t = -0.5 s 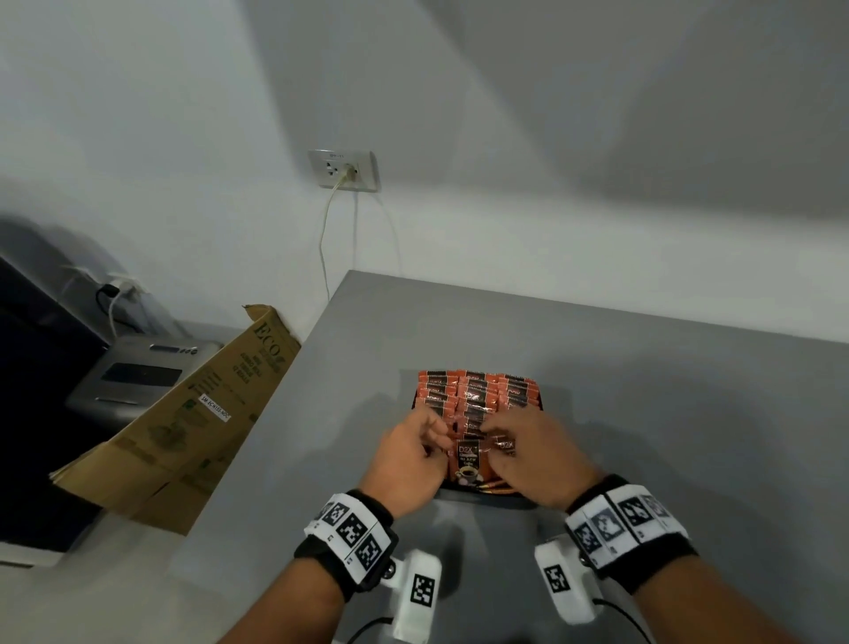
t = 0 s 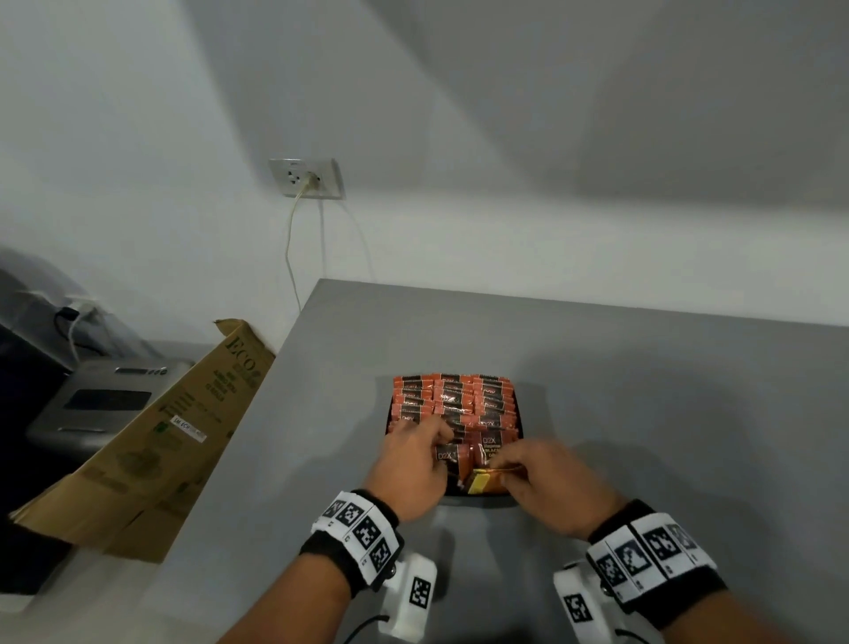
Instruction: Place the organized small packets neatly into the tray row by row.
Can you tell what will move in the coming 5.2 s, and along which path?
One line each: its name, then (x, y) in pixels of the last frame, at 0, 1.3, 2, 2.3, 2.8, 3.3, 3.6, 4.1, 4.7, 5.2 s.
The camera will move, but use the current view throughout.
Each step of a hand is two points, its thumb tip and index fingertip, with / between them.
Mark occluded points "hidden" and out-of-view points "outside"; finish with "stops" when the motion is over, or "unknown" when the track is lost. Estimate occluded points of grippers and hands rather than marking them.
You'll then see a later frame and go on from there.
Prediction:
orange coffee sachet: hidden (445, 405) (424, 456) (418, 467) hidden hidden hidden hidden hidden hidden
orange coffee sachet: (488, 479) (495, 410) (492, 462) (487, 468) (484, 469) hidden hidden hidden hidden (488, 471)
left hand: (437, 463)/(456, 437) (449, 414)/(427, 382) (411, 441)/(428, 434) (401, 451)/(418, 451) (436, 449)/(434, 427) (435, 441)/(434, 405) (434, 425)/(427, 384) (431, 413)/(425, 372) (431, 411)/(425, 370) (439, 421)/(426, 381)
right hand: (497, 473)/(485, 479) (503, 401)/(503, 387) (500, 448)/(486, 435) (496, 463)/(485, 447) (478, 467)/(476, 442) (451, 464)/(447, 433) (441, 453)/(447, 410) (439, 433)/(447, 390) (446, 414)/(453, 368) (469, 419)/(483, 374)

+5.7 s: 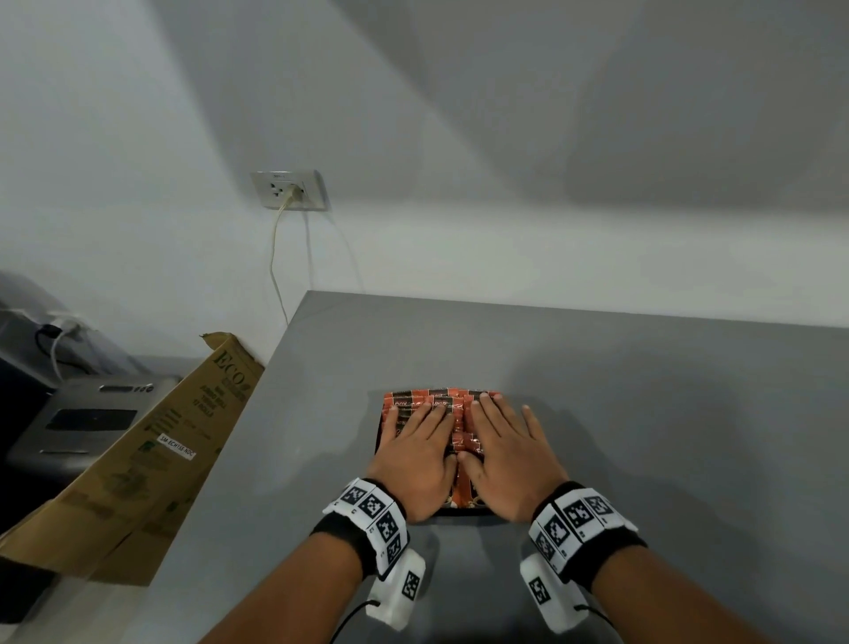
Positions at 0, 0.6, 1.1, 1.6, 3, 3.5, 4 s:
left hand: (456, 449)/(452, 405) (459, 468)/(457, 420) (456, 477)/(456, 423) (440, 475)/(452, 468) (458, 463)/(456, 421) (399, 457)/(390, 416) (415, 452)/(389, 408)
right hand: (463, 447)/(474, 399) (468, 474)/(478, 421) (470, 484)/(478, 425) (499, 489)/(484, 477) (474, 473)/(474, 441) (497, 466)/(496, 420) (477, 465)/(498, 415)

